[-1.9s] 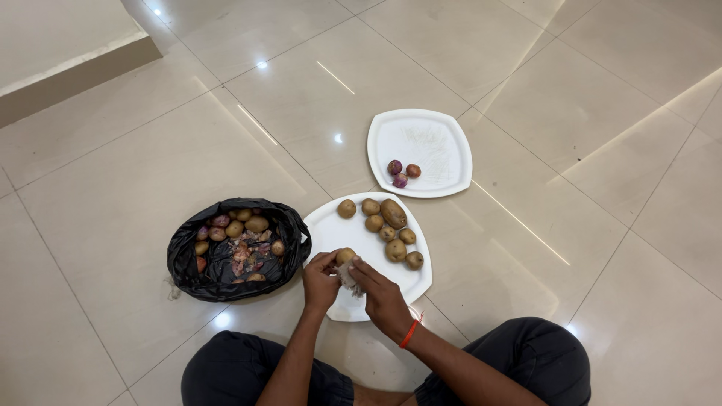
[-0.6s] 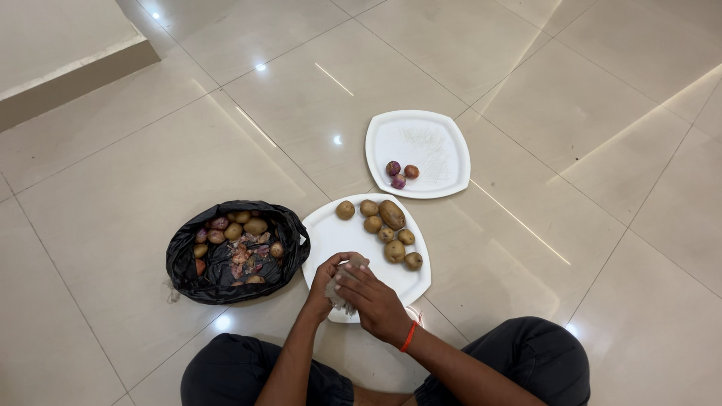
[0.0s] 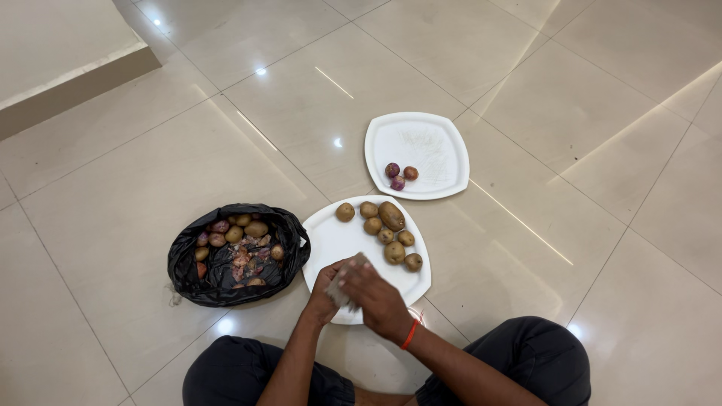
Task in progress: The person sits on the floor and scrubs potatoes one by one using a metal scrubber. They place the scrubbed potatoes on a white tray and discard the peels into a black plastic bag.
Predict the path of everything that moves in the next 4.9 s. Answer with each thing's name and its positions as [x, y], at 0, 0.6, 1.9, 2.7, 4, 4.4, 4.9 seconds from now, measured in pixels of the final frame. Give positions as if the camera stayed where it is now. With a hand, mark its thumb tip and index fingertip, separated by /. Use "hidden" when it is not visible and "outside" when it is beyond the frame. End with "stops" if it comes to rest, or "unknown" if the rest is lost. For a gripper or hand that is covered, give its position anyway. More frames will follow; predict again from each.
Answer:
grey metal scrubber pad: [345, 282] [347, 283] [362, 261] [346, 278] [347, 279] [366, 262] [364, 264]
left hand: [351, 275]/[358, 262] [356, 281]/[360, 266] [362, 283]/[361, 263] [351, 274]/[356, 261] [355, 276]/[350, 257] [362, 285]/[359, 258] [359, 281]/[358, 258]
right hand: [364, 291]/[343, 282] [365, 291]/[345, 283] [373, 273]/[363, 252] [368, 286]/[343, 274] [367, 289]/[345, 278] [380, 273]/[364, 250] [379, 277]/[363, 255]

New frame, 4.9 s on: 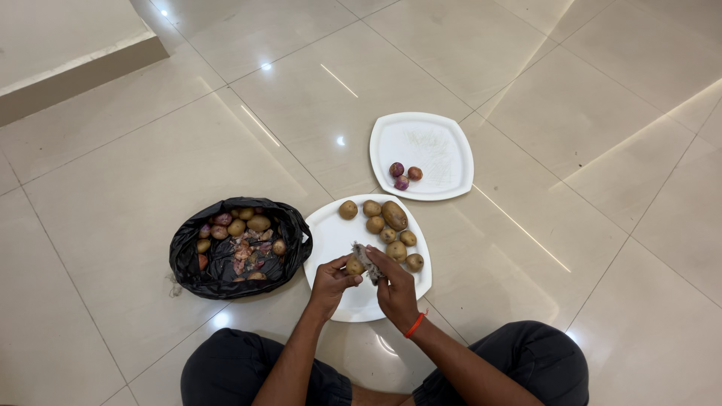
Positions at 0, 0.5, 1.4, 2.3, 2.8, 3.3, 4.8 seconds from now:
grey metal scrubber pad: [367, 262] [363, 263] [352, 273] [374, 261] [375, 260] [369, 259] [354, 272]
right hand: [382, 276]/[366, 253] [381, 278]/[365, 256] [373, 286]/[353, 269] [382, 271]/[373, 251] [386, 269]/[374, 249] [381, 270]/[371, 250] [374, 280]/[356, 266]

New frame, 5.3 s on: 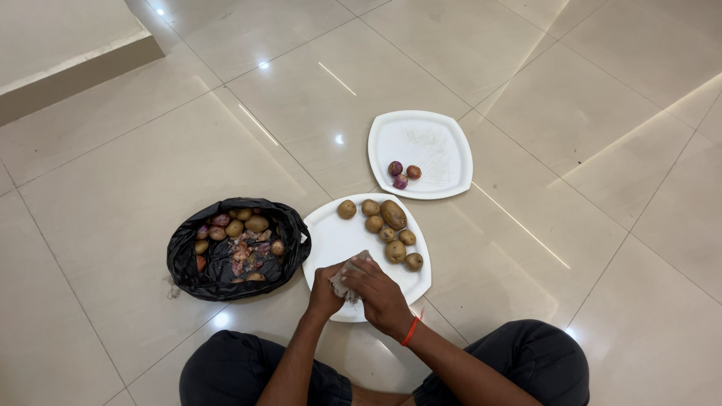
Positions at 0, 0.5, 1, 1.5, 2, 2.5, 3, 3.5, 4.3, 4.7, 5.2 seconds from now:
small brown potato: [353, 266] [361, 272] [362, 275] [357, 273] [354, 268] [351, 264] hidden hidden [367, 276] [350, 262] [354, 265]
grey metal scrubber pad: [347, 280] [369, 263] [367, 263] [366, 262] [351, 272] [373, 271] [360, 268] [357, 280] [376, 278] [364, 283] [350, 279]
left hand: [355, 281]/[357, 260] [370, 283]/[363, 274] [368, 286]/[359, 273] [367, 283]/[358, 272] [356, 274]/[356, 268] [359, 272]/[356, 256] [346, 257]/[354, 277] [349, 259]/[364, 283] [359, 285]/[366, 267] [344, 258]/[352, 270] [342, 256]/[351, 277]
right hand: [368, 287]/[346, 277] [378, 270]/[365, 258] [378, 271]/[365, 258] [378, 272]/[365, 257] [375, 280]/[356, 263] [381, 262]/[374, 260] [377, 276]/[364, 261] [367, 281]/[353, 261] [377, 266]/[368, 265] [363, 283]/[358, 267] [359, 286]/[350, 268]

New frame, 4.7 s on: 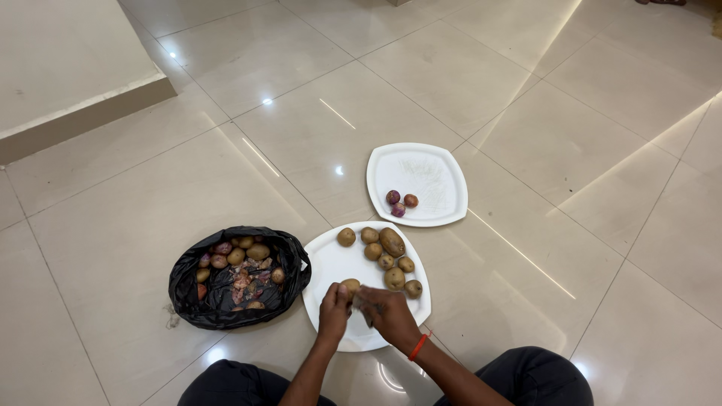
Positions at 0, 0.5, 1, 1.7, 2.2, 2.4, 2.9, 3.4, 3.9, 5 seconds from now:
grey metal scrubber pad: [363, 307] [349, 303] [362, 292] [373, 306] hidden hidden hidden [375, 293] [369, 301] [363, 293]
left hand: [344, 283]/[351, 295] [341, 281]/[350, 302] [358, 291]/[356, 293] [354, 302]/[356, 288] [334, 278]/[344, 300] [338, 278]/[346, 301] [342, 280]/[349, 301] [358, 288]/[350, 285] [372, 309]/[360, 288] [357, 299]/[355, 288]
right hand: [362, 307]/[357, 292] [359, 309]/[350, 291] [365, 290]/[361, 276] [373, 301]/[371, 291] [366, 299]/[358, 283] [368, 299]/[357, 288] [372, 297]/[361, 285] [380, 284]/[375, 279] [373, 287]/[362, 292] [362, 294]/[357, 278]

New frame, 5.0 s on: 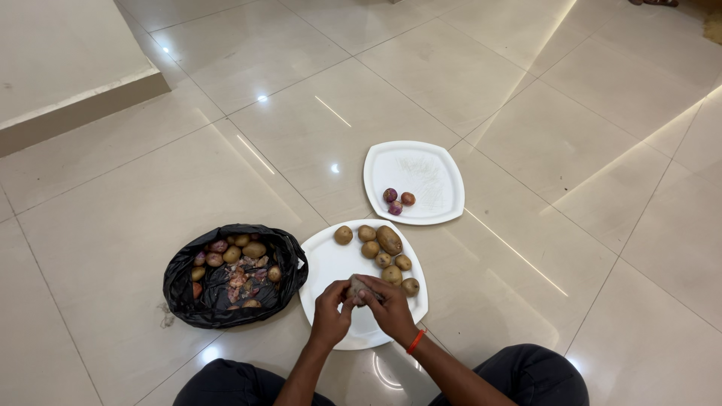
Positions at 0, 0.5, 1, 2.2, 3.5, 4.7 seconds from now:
right hand: [360, 292]/[356, 275] [367, 287]/[358, 285] [355, 301]/[353, 278] [358, 307]/[347, 293] [367, 298]/[364, 278] [362, 302]/[356, 282]

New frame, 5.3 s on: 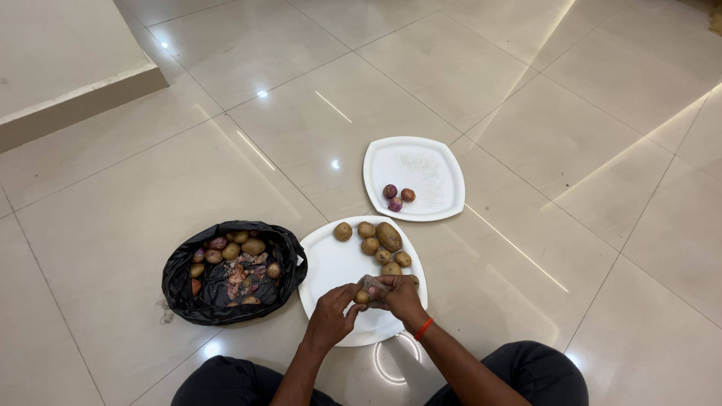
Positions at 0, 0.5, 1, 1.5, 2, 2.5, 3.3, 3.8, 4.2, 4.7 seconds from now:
small brown potato: [362, 295] [350, 279] [353, 287] [349, 286] [348, 280] [353, 288] [337, 276] [344, 277] [353, 294] [338, 277]
grey metal scrubber pad: [373, 290] [372, 281] [363, 279] [356, 282] [372, 283] [366, 284] [341, 303] [374, 281] [360, 286] [363, 298]
left hand: [363, 307]/[359, 286] [352, 288]/[347, 272] [358, 297]/[351, 273] [359, 295]/[350, 271] [356, 289]/[349, 269] [362, 295]/[354, 280] [329, 277]/[337, 279] [340, 277]/[342, 269] [352, 286]/[356, 282] [330, 273]/[335, 272]
right hand: [370, 287]/[367, 284] [374, 285]/[370, 268] [375, 285]/[364, 271] [372, 289]/[357, 275] [375, 279]/[372, 274] [369, 285]/[363, 273] [358, 312]/[341, 307] [378, 281]/[378, 265] [373, 293]/[358, 272] [374, 299]/[359, 282]

